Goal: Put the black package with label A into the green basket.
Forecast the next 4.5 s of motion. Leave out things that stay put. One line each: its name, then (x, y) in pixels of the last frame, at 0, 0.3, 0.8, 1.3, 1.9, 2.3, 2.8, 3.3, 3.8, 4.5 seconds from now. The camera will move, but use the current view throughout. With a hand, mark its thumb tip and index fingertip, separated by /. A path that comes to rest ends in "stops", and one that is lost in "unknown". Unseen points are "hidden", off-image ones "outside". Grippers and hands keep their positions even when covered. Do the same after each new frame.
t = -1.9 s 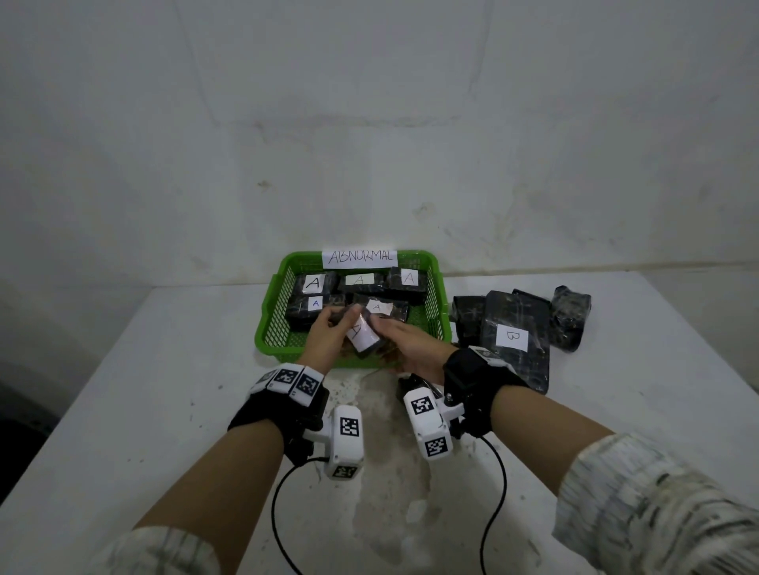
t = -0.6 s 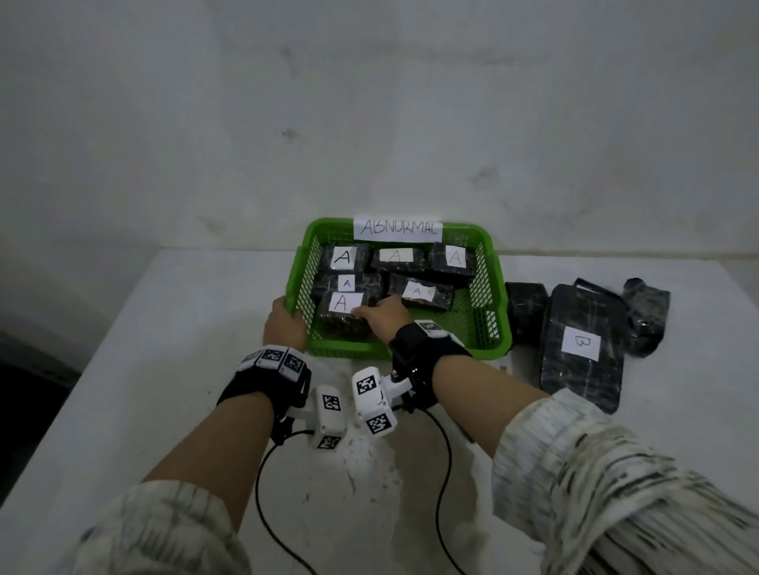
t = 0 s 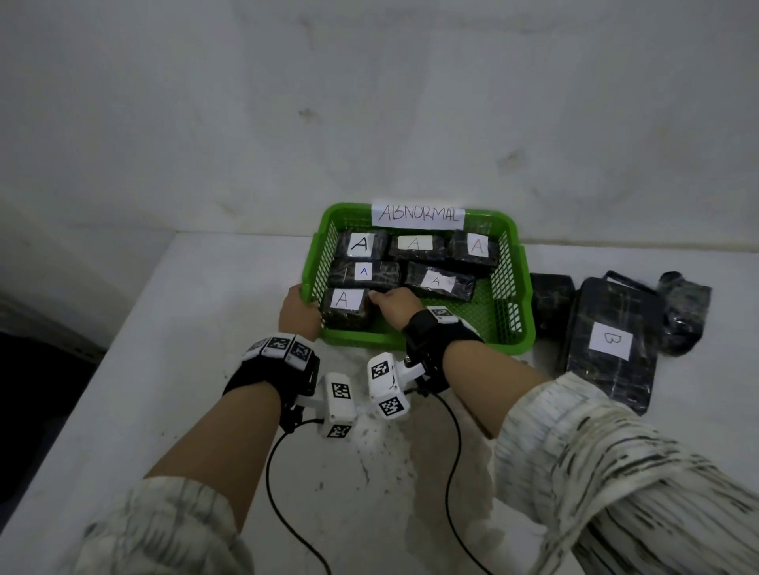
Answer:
small black package labeled A: hidden hidden hidden hidden hidden (571, 274) (476, 292) (467, 308) (458, 303) (454, 302)
large black package labeled B: (612, 341) (612, 341) (612, 341) (631, 344) (676, 363) (738, 423) stops
left hand: (310, 306)/(302, 289) (344, 299)/(309, 268) (481, 338)/(469, 331) (488, 340)/(488, 343) (488, 341)/(487, 343) (494, 315)/(486, 314) (457, 284)/(452, 268) (463, 289)/(445, 272) (459, 302)/(446, 273) (448, 308)/(430, 274)
right hand: (371, 290)/(388, 310) (430, 263)/(436, 261) (546, 310)/(535, 299) (530, 312)/(531, 327) (530, 321)/(543, 326) (596, 255)/(580, 263) (487, 287)/(484, 280) (473, 286)/(458, 285) (464, 310)/(452, 291) (469, 294)/(456, 283)

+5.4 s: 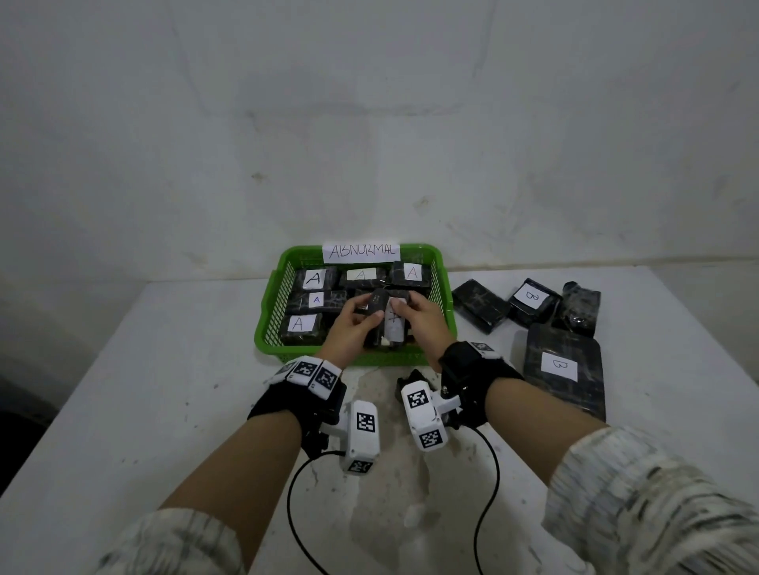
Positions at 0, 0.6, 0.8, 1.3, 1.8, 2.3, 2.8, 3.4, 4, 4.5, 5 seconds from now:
small black package labeled A: (390, 318) (384, 310) (380, 308) (379, 315) (383, 322) (385, 319) (379, 320) (373, 327) (386, 322) (388, 323) (391, 318)
left hand: (379, 309)/(372, 293) (377, 315)/(368, 292) (375, 317)/(364, 292) (375, 319)/(377, 299) (380, 307)/(384, 303) (378, 326)/(379, 303) (364, 317)/(360, 303) (373, 302)/(388, 312) (381, 327)/(387, 314) (381, 315)/(381, 298) (368, 301)/(378, 307)
right hand: (395, 300)/(388, 302) (386, 317)/(380, 306) (381, 323)/(378, 307) (391, 292)/(382, 296) (388, 303)/(380, 303) (386, 316)/(380, 298) (368, 337)/(386, 291) (382, 303)/(380, 291) (387, 307)/(389, 292) (390, 302)/(385, 301) (380, 304)/(373, 323)

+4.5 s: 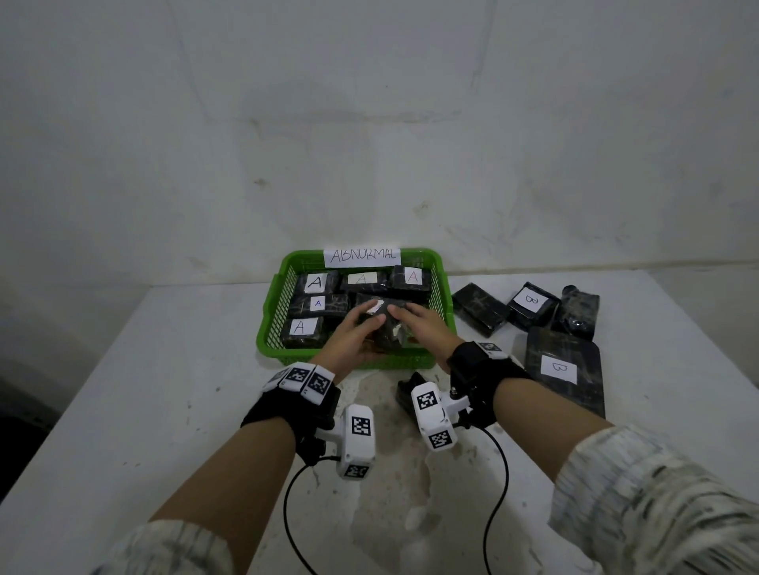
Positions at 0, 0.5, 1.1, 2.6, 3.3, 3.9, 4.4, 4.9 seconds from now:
small black package labeled A: (389, 326) (392, 321) (390, 325) (378, 320) (377, 327) (415, 324) (410, 329) (405, 329)
left hand: (383, 318)/(382, 302) (370, 304)/(380, 310) (375, 311)/(377, 310) (367, 327)/(374, 349) (358, 324)/(350, 322) (380, 340)/(373, 336) (377, 345)/(366, 348) (377, 345)/(367, 350)
right hand: (392, 305)/(386, 305) (382, 307)/(375, 326) (384, 320)/(373, 324) (378, 318)/(375, 309) (380, 324)/(394, 313) (421, 326)/(422, 329) (412, 324)/(419, 332) (417, 316)/(422, 316)

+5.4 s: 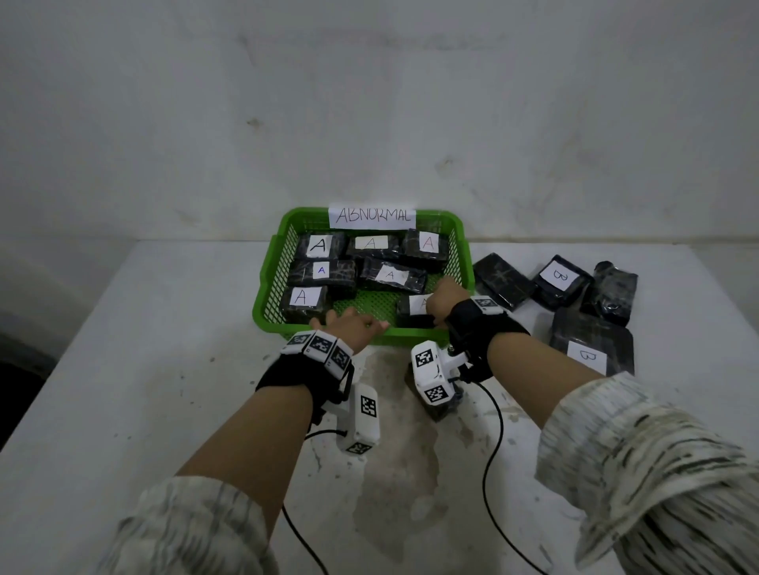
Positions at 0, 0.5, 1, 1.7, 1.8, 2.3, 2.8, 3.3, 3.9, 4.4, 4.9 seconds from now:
flat black package labeled A: (503, 280) (503, 280) (503, 280) (493, 275) (492, 276) (500, 287) (489, 278) (410, 299) (411, 285) (413, 292) (416, 293)
left hand: (386, 324)/(374, 326) (386, 323)/(374, 326) (386, 323)/(374, 326) (445, 339)/(432, 336) (443, 340)/(431, 334) (443, 335)/(433, 332) (428, 273)/(418, 267) (393, 276)/(373, 271) (398, 294)/(385, 272) (403, 287)/(386, 272) (407, 292)/(387, 271)
right hand: (433, 303)/(432, 305) (412, 316)/(421, 325) (431, 287)/(431, 301) (490, 306)/(501, 270) (491, 307)/(504, 268) (506, 276)/(505, 276) (518, 258)/(509, 268) (431, 299)/(411, 305) (411, 313)/(411, 299) (402, 320)/(411, 298) (406, 311)/(408, 296)

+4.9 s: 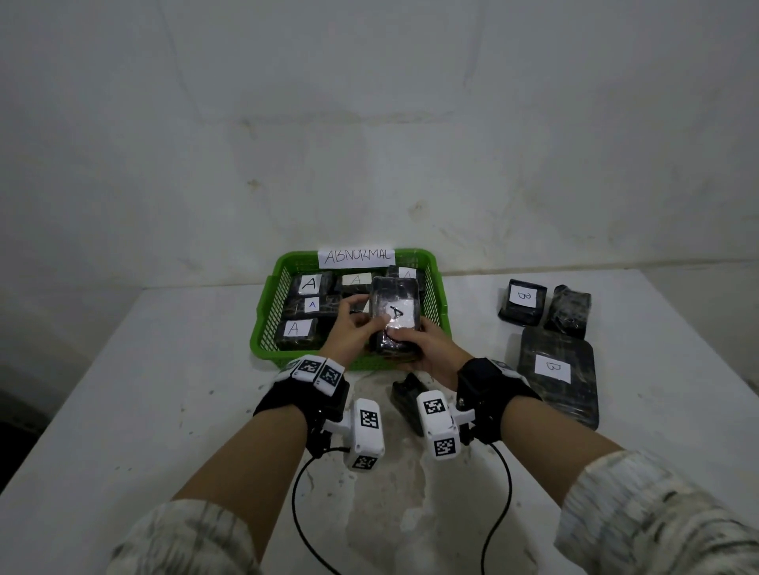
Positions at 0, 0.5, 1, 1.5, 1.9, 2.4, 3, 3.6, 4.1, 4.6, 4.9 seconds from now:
flat black package labeled A: (395, 315) (389, 322) (388, 334) (393, 336) (407, 331) (398, 337) (393, 326) (392, 317) (390, 312) (386, 330) (381, 329)
left hand: (386, 314)/(369, 298) (379, 310)/(362, 301) (378, 305)/(368, 295) (377, 309)/(370, 300) (381, 305)/(379, 290) (380, 310)/(367, 302) (379, 308)/(366, 297) (381, 324)/(370, 300) (384, 329)/(362, 291) (376, 307)/(378, 297) (381, 301)/(371, 295)
right hand: (386, 330)/(389, 320) (388, 320)/(387, 318) (392, 305)/(385, 319) (393, 307)/(388, 317) (408, 295)/(393, 310) (400, 304)/(384, 316) (389, 313)/(381, 317) (389, 327)/(384, 310) (382, 339)/(394, 304) (389, 304)/(400, 316) (379, 328)/(392, 313)

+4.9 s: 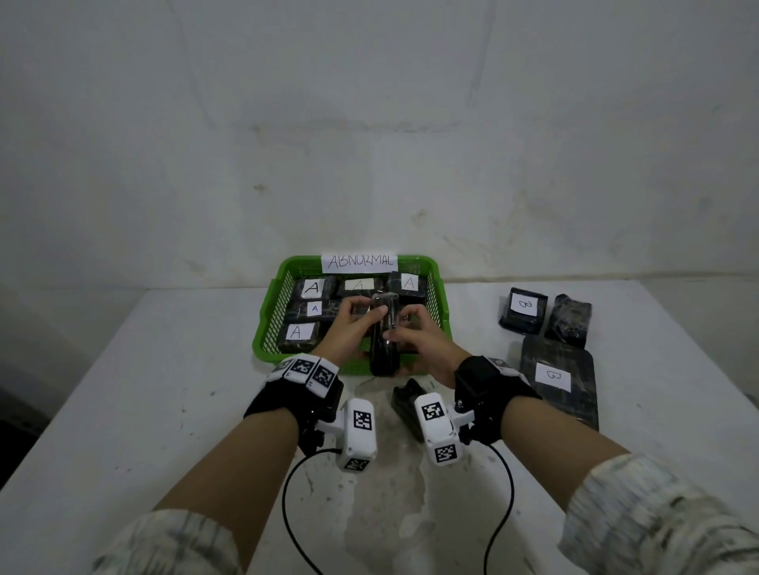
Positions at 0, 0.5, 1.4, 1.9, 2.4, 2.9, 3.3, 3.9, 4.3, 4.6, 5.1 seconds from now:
left hand: (385, 307)/(374, 300) (384, 322)/(370, 301) (357, 310)/(363, 309) (394, 338)/(387, 323) (388, 340)/(387, 322) (383, 348)/(385, 322) (378, 353)/(385, 324) (364, 304)/(379, 301) (373, 317)/(379, 315) (378, 321)/(381, 314) (375, 312)/(376, 315)
right hand: (382, 333)/(395, 319) (382, 338)/(390, 315) (410, 310)/(401, 304) (384, 309)/(388, 306) (385, 316)/(382, 309) (388, 324)/(385, 311) (382, 338)/(377, 326) (383, 317)/(398, 300) (380, 326)/(385, 308) (381, 329)/(381, 310) (384, 328)/(376, 316)

